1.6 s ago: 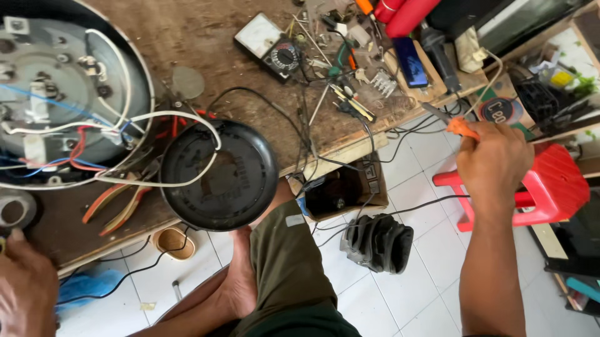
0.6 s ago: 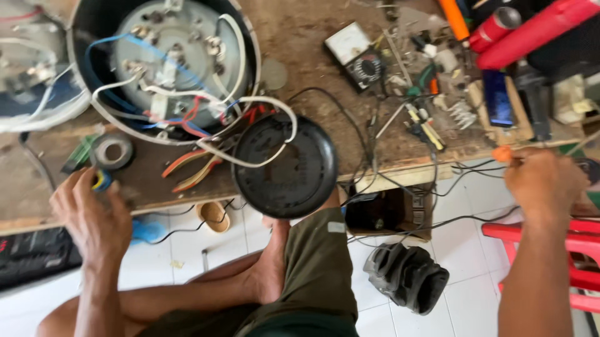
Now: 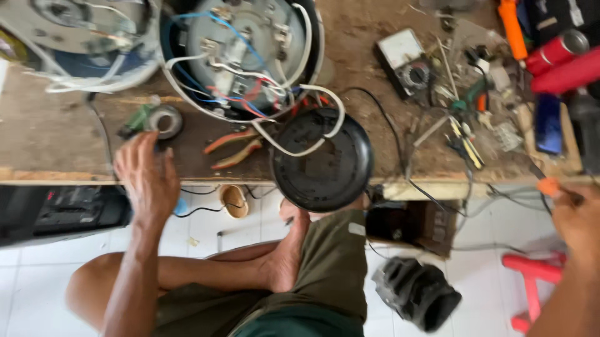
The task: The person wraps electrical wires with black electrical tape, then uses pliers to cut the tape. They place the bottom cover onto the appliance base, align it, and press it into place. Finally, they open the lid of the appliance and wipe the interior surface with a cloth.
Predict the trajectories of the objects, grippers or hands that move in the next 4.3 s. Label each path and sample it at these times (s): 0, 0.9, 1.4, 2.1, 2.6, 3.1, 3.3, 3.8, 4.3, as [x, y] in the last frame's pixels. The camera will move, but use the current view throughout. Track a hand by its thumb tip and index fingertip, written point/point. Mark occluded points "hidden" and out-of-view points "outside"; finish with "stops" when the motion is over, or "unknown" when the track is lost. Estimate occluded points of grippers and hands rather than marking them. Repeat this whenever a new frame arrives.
black electrical tape roll: [164, 122] [195, 124] [161, 182] [205, 277] [226, 277] [222, 271] [225, 267] [235, 266] [229, 264]
orange-handled soldering iron with metal tip: [548, 186] [567, 178] [540, 174] [517, 188] stops
left hand: [164, 152]/[154, 134] [171, 141]/[167, 127] [158, 186]/[148, 168] [225, 223]/[232, 188] [229, 226]/[254, 211] [247, 249]/[247, 215] [244, 246]/[249, 216] [243, 241]/[246, 230] [250, 249]/[247, 218]
right hand: [557, 191]/[548, 184] [590, 181]/[575, 178] [519, 171]/[528, 162] [253, 231]/[253, 213] [262, 265]/[252, 250] [255, 263]/[246, 247] [260, 261]/[249, 247] [263, 256]/[256, 243] [266, 256]/[251, 242]

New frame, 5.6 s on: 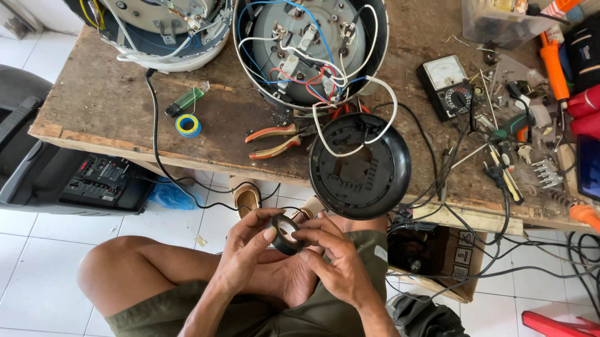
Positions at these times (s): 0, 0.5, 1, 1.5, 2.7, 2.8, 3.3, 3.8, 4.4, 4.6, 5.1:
black electrical tape roll: [286, 234] [290, 207] [283, 213] [289, 193] [302, 184] [302, 185] [306, 182] [304, 182] [297, 191] [294, 196] [287, 200]
left hand: [274, 231]/[282, 214] [284, 214]/[282, 183] [283, 222]/[277, 189] [277, 187]/[285, 169] [292, 203]/[302, 181] [288, 203]/[299, 182] [287, 200]/[298, 176] [284, 195]/[282, 177] [282, 206]/[269, 193] [279, 210]/[267, 199] [269, 215]/[261, 194]
right hand: [301, 250]/[292, 239] [301, 231]/[294, 216] [296, 238]/[291, 227] [295, 222]/[294, 203] [301, 206]/[309, 156] [310, 196]/[310, 158] [325, 181]/[314, 157] [305, 197]/[319, 165] [291, 215]/[305, 185] [291, 219]/[303, 191] [279, 223]/[294, 199]

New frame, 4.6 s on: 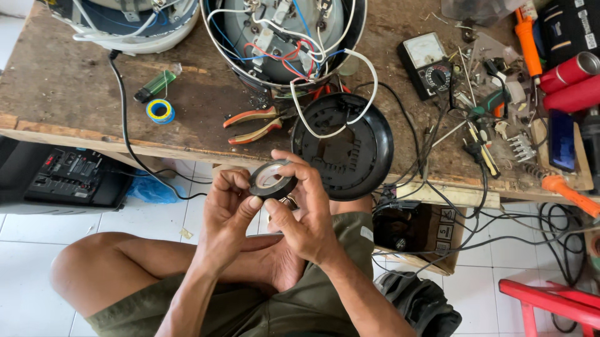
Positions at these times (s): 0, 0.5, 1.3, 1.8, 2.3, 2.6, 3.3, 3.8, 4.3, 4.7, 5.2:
black electrical tape roll: [273, 180] [265, 184] [265, 191] [282, 179] [274, 191] [274, 191] [286, 184] [284, 185] [278, 192] [282, 191] [314, 180]
left hand: [258, 195]/[245, 184] [249, 200]/[238, 179] [252, 208]/[244, 201] [251, 194]/[252, 169] [248, 195]/[242, 181] [246, 198]/[240, 187] [251, 192]/[256, 179] [256, 194]/[261, 191] [251, 205]/[253, 202] [254, 208]/[255, 206] [256, 211]/[256, 209]
right hand: [269, 203]/[281, 173] [257, 207]/[272, 182] [258, 215]/[270, 189] [273, 206]/[290, 181] [273, 214]/[283, 184] [271, 215]/[280, 184] [295, 200]/[299, 171] [291, 204]/[299, 173] [281, 213]/[285, 183] [289, 208]/[291, 178] [323, 191]/[323, 164]

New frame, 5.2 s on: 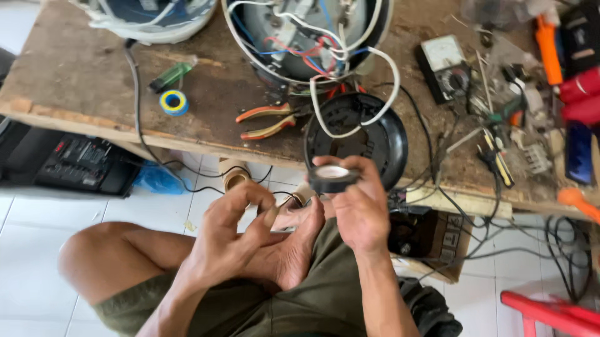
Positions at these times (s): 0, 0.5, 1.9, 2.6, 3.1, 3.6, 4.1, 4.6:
black electrical tape roll: [334, 178] [319, 177] [309, 167] [362, 139] [383, 131] [387, 45] [364, 49] [369, 59]
bunch of white, red and blue appliance wires: [334, 55] [334, 55] [334, 55] [334, 55] [340, 40] [338, 38] [330, 34] [333, 35]
left hand: [274, 205]/[275, 204] [287, 189]/[295, 177] [287, 193]/[290, 194] [318, 96]/[320, 66] [333, 45]/[334, 41] [324, 40]/[324, 41] [322, 40]/[320, 6] [324, 41]/[329, 33]
right hand: [343, 190]/[344, 163] [322, 201]/[335, 168] [312, 176]/[327, 139] [377, 145]/[361, 142] [397, 145]/[380, 126] [362, 66]/[379, 59] [333, 66]/[352, 62] [335, 74]/[353, 72]

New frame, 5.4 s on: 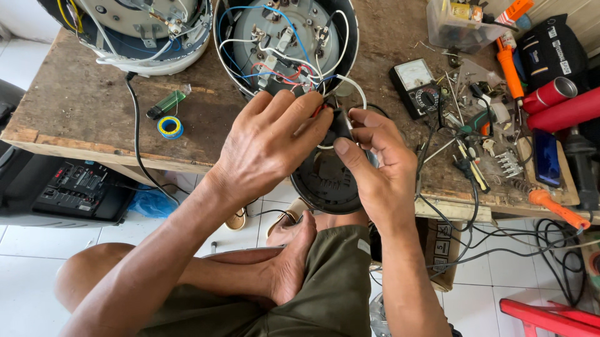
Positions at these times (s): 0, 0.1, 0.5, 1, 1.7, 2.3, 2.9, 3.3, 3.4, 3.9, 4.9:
black electrical tape roll: [337, 126] [338, 126] [326, 145] [321, 107] [315, 109] [318, 114] [306, 61] [316, 40] [318, 45] [317, 88] [315, 83]
bunch of white, red and blue appliance wires: [311, 82] [311, 82] [311, 82] [308, 82] [301, 79] [305, 78] [298, 85] [301, 79] [302, 76] [309, 69] [305, 69]
left hand: [320, 116]/[325, 110] [317, 116]/[320, 114] [306, 123]/[303, 121] [288, 91]/[292, 78] [290, 87]/[294, 72] [293, 83]/[300, 80] [299, 88]/[301, 91] [298, 85]/[295, 81] [297, 83]/[295, 79] [296, 83]/[308, 72] [296, 76]/[300, 77]
right hand: [342, 144]/[343, 139] [340, 146]/[342, 142] [332, 165]/[331, 157] [323, 129]/[325, 127] [297, 111]/[312, 122] [301, 122]/[313, 130] [309, 54]/[303, 53] [337, 82]/[316, 55] [325, 84]/[321, 61] [302, 88]/[333, 106] [308, 95]/[327, 105]

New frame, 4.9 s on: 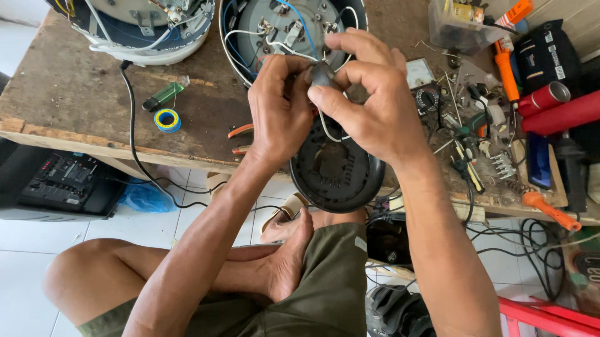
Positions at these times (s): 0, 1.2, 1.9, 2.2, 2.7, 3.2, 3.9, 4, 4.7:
black electrical tape roll: [323, 79] [341, 70] [322, 29] [335, 62] [341, 87] [333, 66] [342, 55] [340, 66] [340, 34]
bunch of white, red and blue appliance wires: [314, 64] [315, 65] [316, 70] [313, 66] [320, 68] [316, 65] [321, 68] [318, 70] [330, 71]
left hand: [302, 71]/[306, 71] [307, 71]/[310, 65] [308, 73]/[309, 74] [304, 68]/[306, 61] [316, 66]/[320, 63] [312, 74]/[315, 79] [315, 71]/[317, 62] [313, 67]/[317, 61] [322, 73]/[323, 70]
right hand: [315, 91]/[335, 102] [337, 101]/[351, 83] [347, 51]/[314, 39] [334, 97]/[343, 77] [331, 106]/[347, 100] [324, 78]/[321, 67] [342, 88]/[348, 69] [337, 93]/[348, 81] [348, 51]/[321, 23]

